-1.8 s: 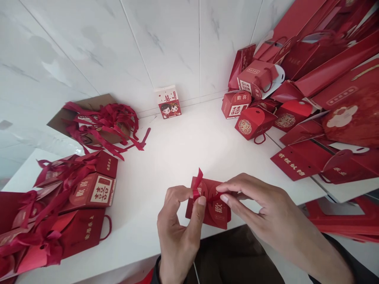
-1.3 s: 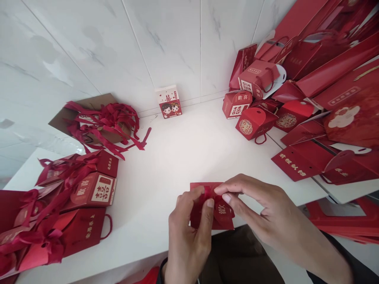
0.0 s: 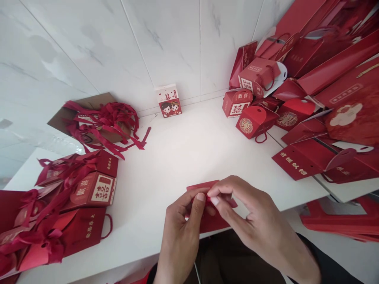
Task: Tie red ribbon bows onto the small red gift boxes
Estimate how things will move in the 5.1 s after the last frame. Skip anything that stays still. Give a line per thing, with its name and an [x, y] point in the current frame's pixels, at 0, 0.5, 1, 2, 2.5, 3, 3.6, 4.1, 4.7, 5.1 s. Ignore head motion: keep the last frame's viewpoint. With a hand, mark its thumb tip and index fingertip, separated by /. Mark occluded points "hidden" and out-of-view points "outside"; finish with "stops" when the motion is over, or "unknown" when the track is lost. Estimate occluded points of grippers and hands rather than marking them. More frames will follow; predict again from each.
red ribbon bow: [208, 199] [210, 205] [208, 203] [207, 203] [209, 202] [210, 203] [208, 204] [207, 205] stops
left hand: [205, 192]/[214, 190] [208, 201]/[209, 203] [201, 206]/[208, 196] [197, 205]/[203, 196] [201, 207]/[202, 203] [203, 204]/[203, 208] [189, 213]/[187, 216] [190, 215]/[189, 206] [194, 213]/[192, 224] [193, 214]/[190, 214]
right hand: [217, 197]/[211, 200] [221, 205]/[213, 204] [215, 202]/[200, 191] [209, 198]/[200, 197] [212, 190]/[209, 195] [215, 190]/[210, 191] [222, 186]/[218, 189] [223, 188]/[220, 191] [225, 189]/[219, 184] [220, 196]/[217, 201]

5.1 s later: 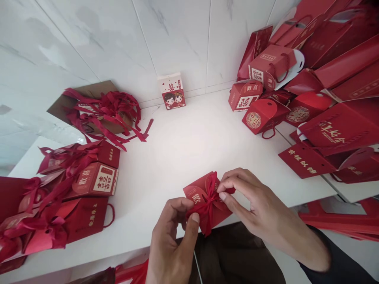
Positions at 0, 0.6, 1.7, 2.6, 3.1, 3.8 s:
left hand: [197, 209]/[192, 208] [195, 204]/[194, 204] [197, 205]/[191, 198] [190, 204]/[189, 197] [190, 210]/[191, 219] [186, 208]/[178, 199]
right hand: [225, 191]/[221, 197] [220, 194]/[217, 199] [216, 196]/[213, 199] [214, 197]/[211, 201] [211, 198]/[210, 205] [212, 193]/[216, 203]

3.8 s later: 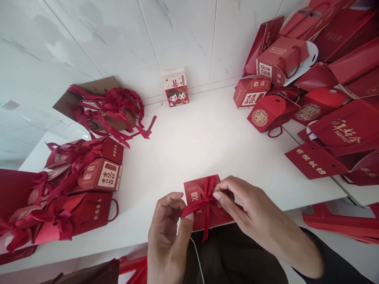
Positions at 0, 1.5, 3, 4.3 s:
red ribbon bow: [207, 200] [212, 202] [209, 199] [205, 193]
left hand: [189, 205]/[180, 196] [190, 206]/[190, 195] [188, 210]/[187, 219] [201, 229]/[178, 179]
right hand: [215, 191]/[219, 201] [218, 182]/[223, 190] [227, 176]/[223, 182] [231, 191]/[219, 183]

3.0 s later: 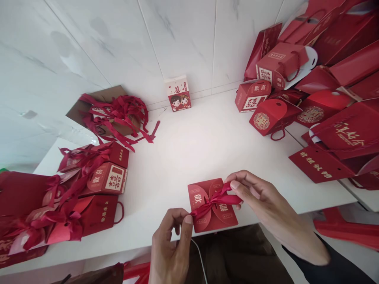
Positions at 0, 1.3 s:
left hand: [191, 213]/[190, 222] [205, 232]/[182, 182]
right hand: [229, 180]/[225, 186] [233, 194]/[222, 186]

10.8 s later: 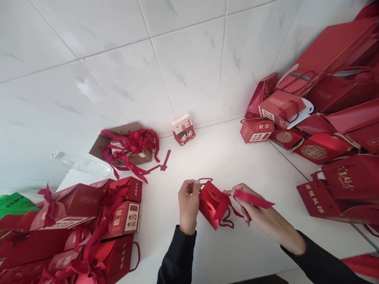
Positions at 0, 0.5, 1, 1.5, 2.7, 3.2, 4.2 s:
small red box with gold emblem and cord handles: [213, 204] [211, 207] [210, 212] [210, 212] [211, 212] [211, 211] [207, 212]
long red ribbon: [249, 200] [251, 198] [253, 195] [257, 205] [268, 207] [268, 207] [257, 209]
left hand: [198, 181]/[200, 185] [203, 209]/[194, 193] [202, 218]/[204, 203] [206, 215]/[213, 203] [206, 213]/[213, 204] [207, 213]/[214, 205] [198, 214]/[198, 208]

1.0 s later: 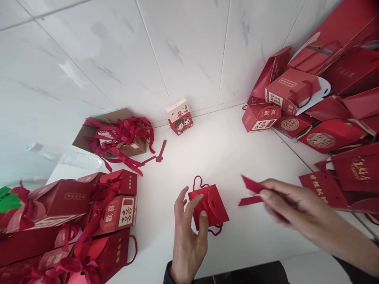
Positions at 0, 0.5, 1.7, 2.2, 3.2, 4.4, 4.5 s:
long red ribbon: [258, 191] [261, 201] [273, 203] [273, 203] [263, 206] [258, 203] [258, 202]
left hand: [200, 213]/[203, 198] [204, 210]/[212, 197] [204, 209]/[212, 199] [205, 208]/[213, 200] [196, 210]/[196, 204] [190, 215]/[187, 206] [190, 215]/[187, 207]
right hand: [249, 194]/[253, 211] [224, 203]/[235, 221] [220, 202]/[236, 214] [217, 201]/[232, 214] [202, 201]/[204, 206] [197, 203]/[203, 212] [198, 203]/[203, 211]

